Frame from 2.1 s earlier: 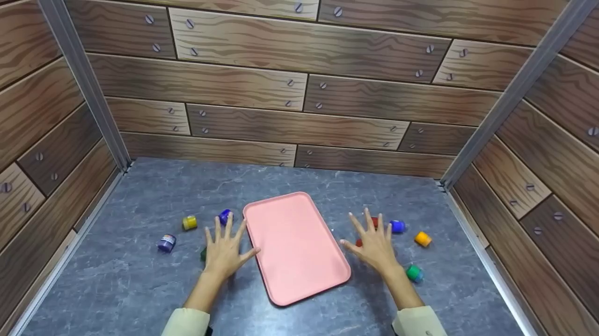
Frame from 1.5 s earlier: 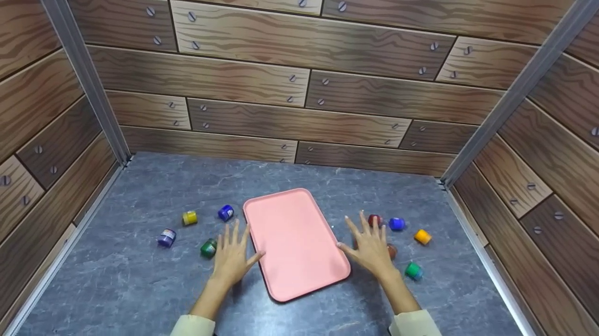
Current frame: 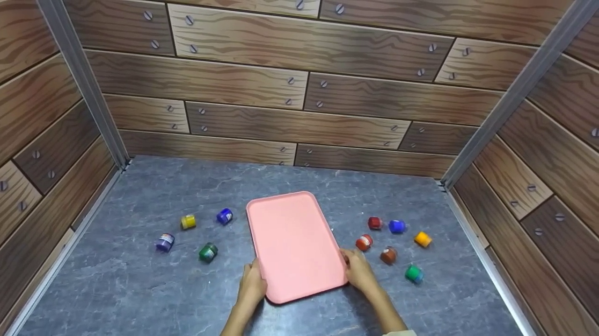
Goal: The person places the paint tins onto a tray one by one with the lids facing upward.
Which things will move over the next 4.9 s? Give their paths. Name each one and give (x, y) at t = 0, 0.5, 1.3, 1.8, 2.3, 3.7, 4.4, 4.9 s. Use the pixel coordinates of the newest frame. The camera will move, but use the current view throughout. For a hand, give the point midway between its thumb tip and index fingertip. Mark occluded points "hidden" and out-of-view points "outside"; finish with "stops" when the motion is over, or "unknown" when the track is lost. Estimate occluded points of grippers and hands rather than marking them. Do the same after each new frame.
right hand: (350, 260) (351, 267) (347, 261) (346, 263) (367, 247) (367, 245) (366, 248) (362, 248)

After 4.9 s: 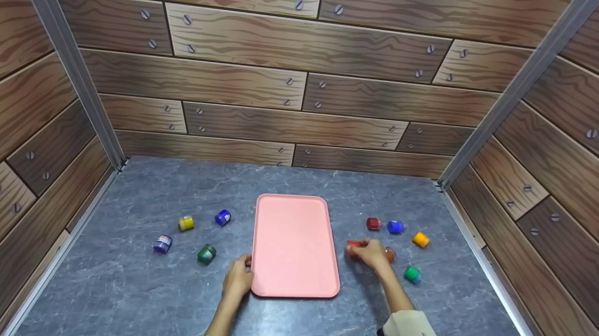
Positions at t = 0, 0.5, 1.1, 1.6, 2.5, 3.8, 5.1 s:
red-orange paint tin: (354, 247) (346, 248) (337, 255) (329, 263) (324, 279) stops
right hand: (361, 248) (350, 250) (341, 257) (335, 266) (331, 281) (377, 249) (388, 252)

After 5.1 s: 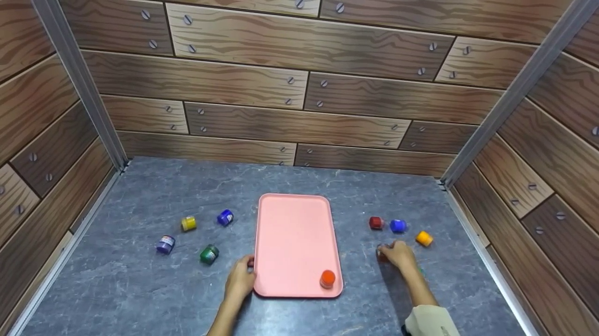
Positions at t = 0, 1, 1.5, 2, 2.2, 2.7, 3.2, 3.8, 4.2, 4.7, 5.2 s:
brown paint tin: (382, 252) (377, 250) (370, 245) (358, 245) (354, 244) (341, 247) (333, 251) (330, 259) stops
right hand: (391, 252) (383, 254) (376, 248) (362, 247) (358, 246) (345, 250) (340, 254) (336, 261) (338, 259) (353, 252) (379, 254)

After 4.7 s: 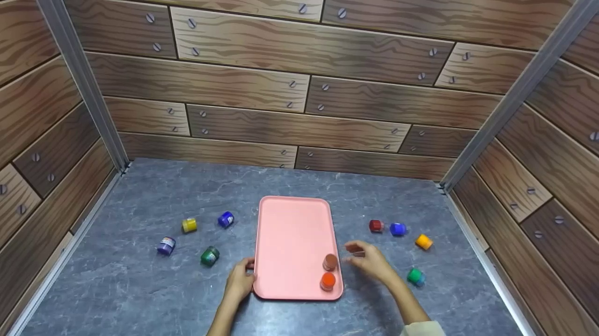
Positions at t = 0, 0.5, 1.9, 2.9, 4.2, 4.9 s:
bright green paint tin: (416, 276) (416, 276) hidden (429, 280) (411, 269) (391, 258)
right hand: (354, 255) (379, 257) (424, 279) (435, 286) (416, 271) (396, 259)

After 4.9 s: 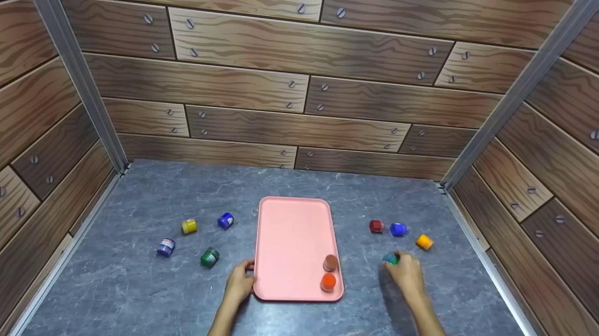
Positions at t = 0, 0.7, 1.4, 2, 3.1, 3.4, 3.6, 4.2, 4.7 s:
bright green paint tin: (391, 259) (371, 250) (358, 246) (344, 241) (330, 243) stops
right hand: (397, 260) (376, 251) (362, 248) (350, 244) (337, 245) (337, 246) (337, 246) (361, 237) (390, 224)

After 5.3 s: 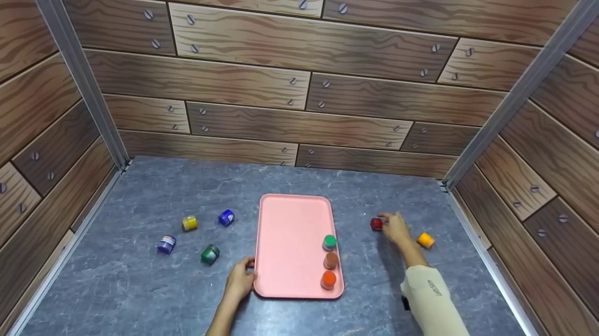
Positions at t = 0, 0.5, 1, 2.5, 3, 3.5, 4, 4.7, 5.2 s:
dark red paint tin: (376, 224) (376, 224) (376, 223) (362, 218) (350, 216) (339, 216) (333, 219) (328, 226) (327, 227)
right hand: (388, 224) (382, 226) (382, 228) (367, 222) (354, 221) (345, 220) (339, 221) (335, 228) (340, 225)

